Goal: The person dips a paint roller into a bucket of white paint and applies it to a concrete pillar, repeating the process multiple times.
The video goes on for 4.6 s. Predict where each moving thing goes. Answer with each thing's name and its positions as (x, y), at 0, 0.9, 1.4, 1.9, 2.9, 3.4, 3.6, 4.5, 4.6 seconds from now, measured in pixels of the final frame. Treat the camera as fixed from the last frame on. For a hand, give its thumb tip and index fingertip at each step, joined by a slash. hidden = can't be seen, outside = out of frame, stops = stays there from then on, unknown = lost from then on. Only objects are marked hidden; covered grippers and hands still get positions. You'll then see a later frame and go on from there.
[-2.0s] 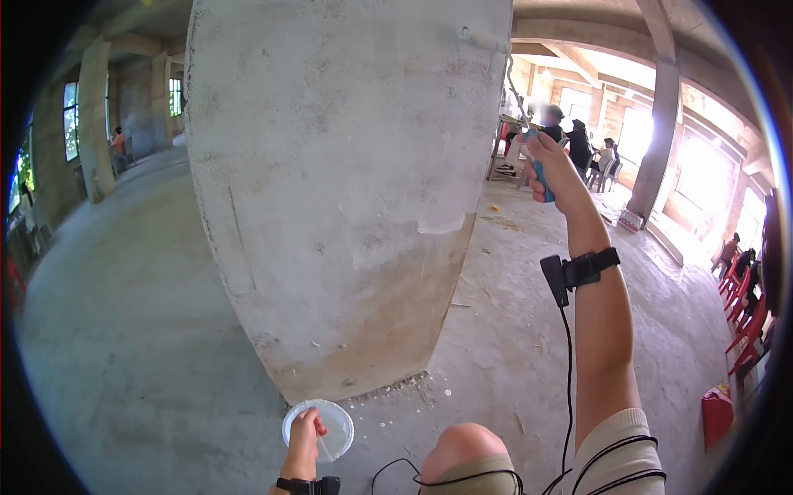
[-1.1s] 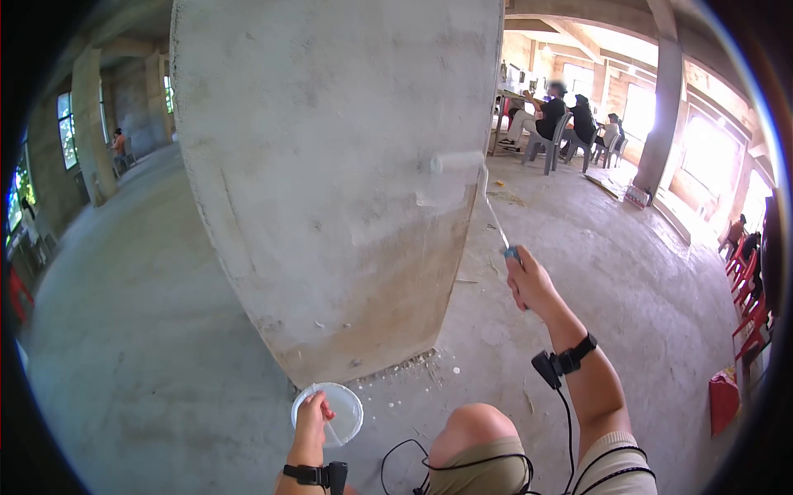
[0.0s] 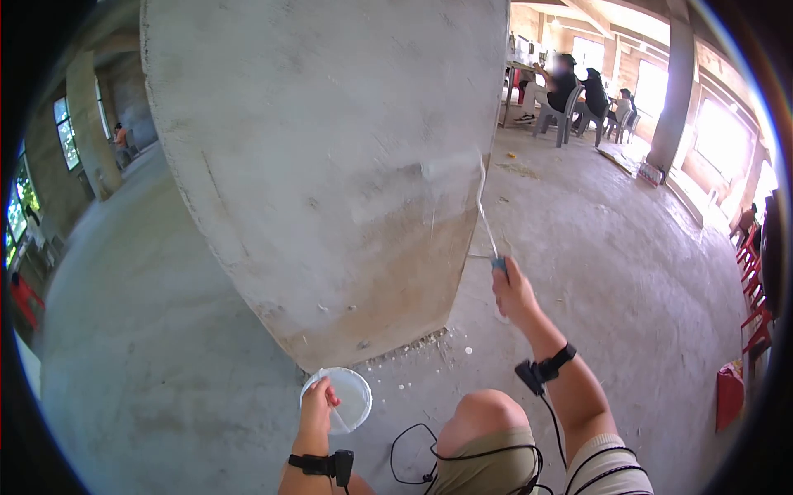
paint roller with blue handle: (482, 213) (459, 182) (498, 259) (516, 185) (491, 249) (495, 212) (491, 195) (488, 183) (480, 213)
right hand: (495, 272)/(496, 264) (482, 251)/(486, 239) (506, 308)/(506, 303) (519, 241)/(515, 242) (499, 295)/(495, 295) (507, 267)/(507, 266) (497, 254)/(499, 252) (493, 246)/(494, 245) (486, 269)/(489, 265)

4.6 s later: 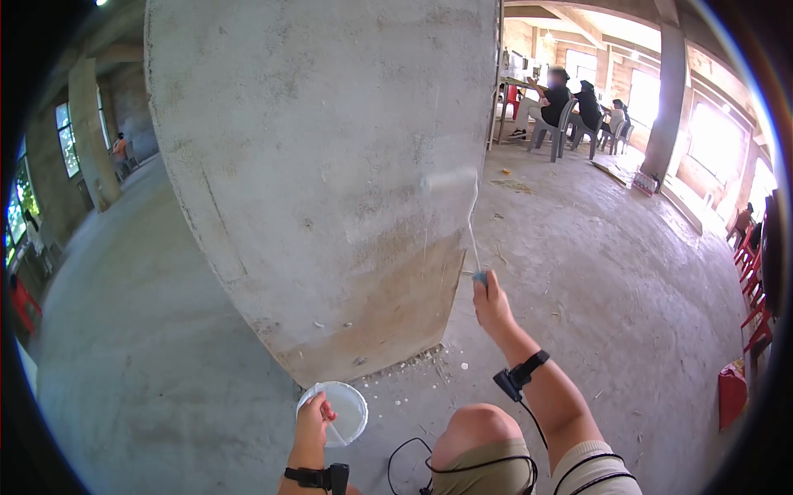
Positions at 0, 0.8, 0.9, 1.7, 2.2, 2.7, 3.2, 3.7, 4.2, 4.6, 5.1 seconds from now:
paint roller with blue handle: (471, 231) (428, 221) (428, 227) (402, 233) (477, 294) (376, 355) (346, 391) (339, 409) (345, 407) (340, 404) (343, 390)
right hand: (477, 286)/(481, 282) (468, 276)/(473, 262) (464, 281)/(468, 267) (450, 286)/(452, 269) (504, 329)/(509, 320) (421, 352)/(423, 342) (377, 384)/(388, 379) (370, 401)/(370, 399) (373, 404)/(371, 402) (374, 397)/(372, 394) (382, 380)/(385, 377)

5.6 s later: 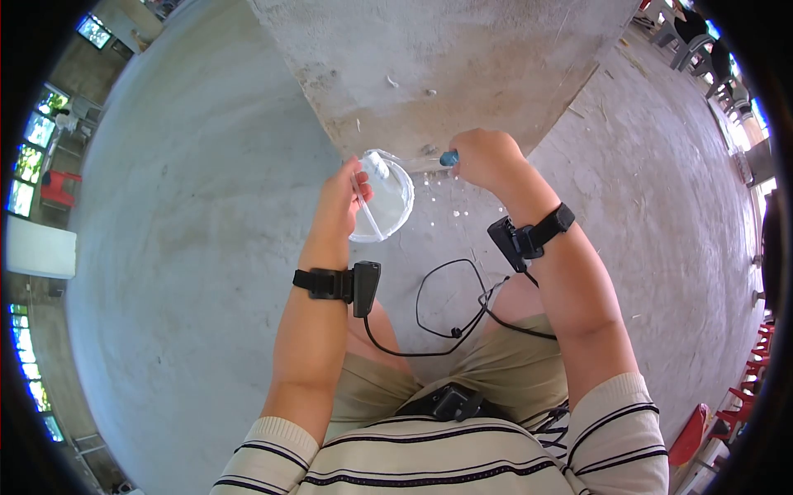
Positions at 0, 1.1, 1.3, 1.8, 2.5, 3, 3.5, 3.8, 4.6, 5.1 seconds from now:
paint roller with blue handle: (409, 160) (404, 161) (404, 160) (402, 157) (538, 60) (521, 67) outside (545, 80) (559, 110) (621, 29)
small white paint bucket: (373, 200) (370, 203) (367, 204) (367, 205) (355, 200) (359, 199) (357, 200) (359, 202) stops
right hand: (464, 170)/(462, 159) (462, 172)/(462, 157) (462, 174)/(463, 159) (462, 171)/(462, 155) (585, 166)/(577, 159) (532, 153)/(522, 159) (579, 92)/(569, 98) (562, 144)/(565, 149) (567, 165)/(563, 171) (622, 93)/(608, 105)

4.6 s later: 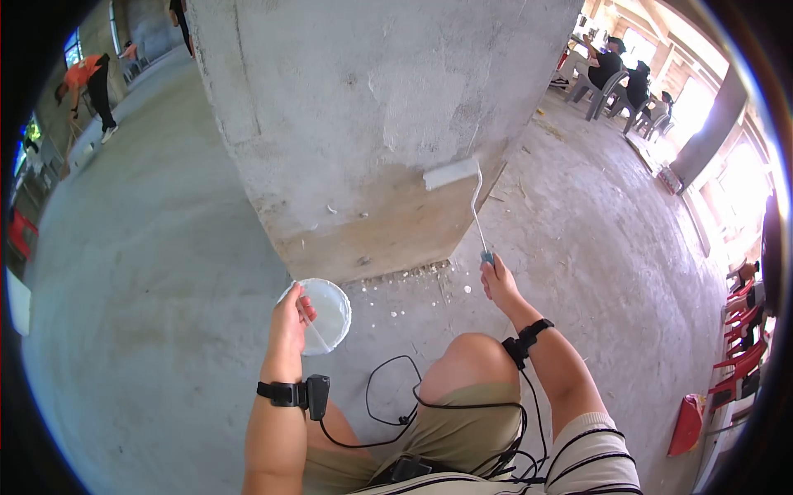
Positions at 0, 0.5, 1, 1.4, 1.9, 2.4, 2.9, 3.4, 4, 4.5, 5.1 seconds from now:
paint roller with blue handle: (475, 213) (523, 136) (498, 216) (525, 172) (531, 193) (488, 248) (503, 126) (391, 77) (455, 165) (307, 222) (290, 229)
left hand: (295, 284)/(304, 291) (296, 284)/(305, 291) (298, 284)/(307, 290) (297, 284)/(306, 291) (297, 284)/(306, 291) (299, 284)/(307, 291) (299, 285)/(305, 292) (298, 284)/(307, 291) (302, 286)/(311, 293) (314, 291)/(320, 301) (313, 288)/(324, 297)
right hand: (485, 260)/(482, 266) (524, 196)/(512, 208) (511, 262)/(507, 271) (520, 222)/(513, 235) (529, 240)/(521, 255) (501, 284)/(498, 296) (544, 186)/(549, 181) (470, 137)/(478, 128) (481, 215)/(485, 210) (371, 233)/(372, 221) (340, 242)/(343, 230)

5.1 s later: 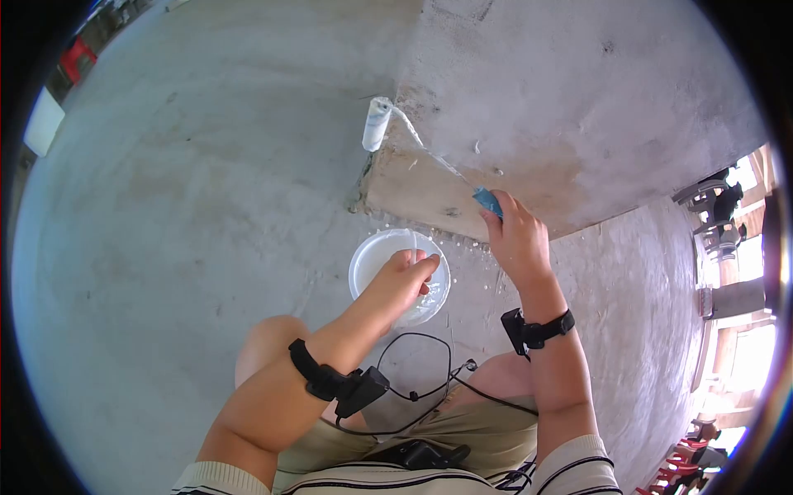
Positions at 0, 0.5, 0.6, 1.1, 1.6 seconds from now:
paint roller with blue handle: (429, 153) (509, 177) (490, 170) (526, 180) (528, 153)
small white paint bucket: (399, 277) (366, 264) (367, 266) (370, 271) (380, 276)
left hand: (434, 256)/(430, 264) (415, 247)/(408, 248) (410, 246)/(403, 249) (409, 249)/(409, 256) (408, 251)/(410, 259)
right hand: (490, 212)/(499, 199) (558, 233)/(565, 219) (542, 227)/(549, 213) (574, 234)/(580, 221) (570, 221)/(577, 209)

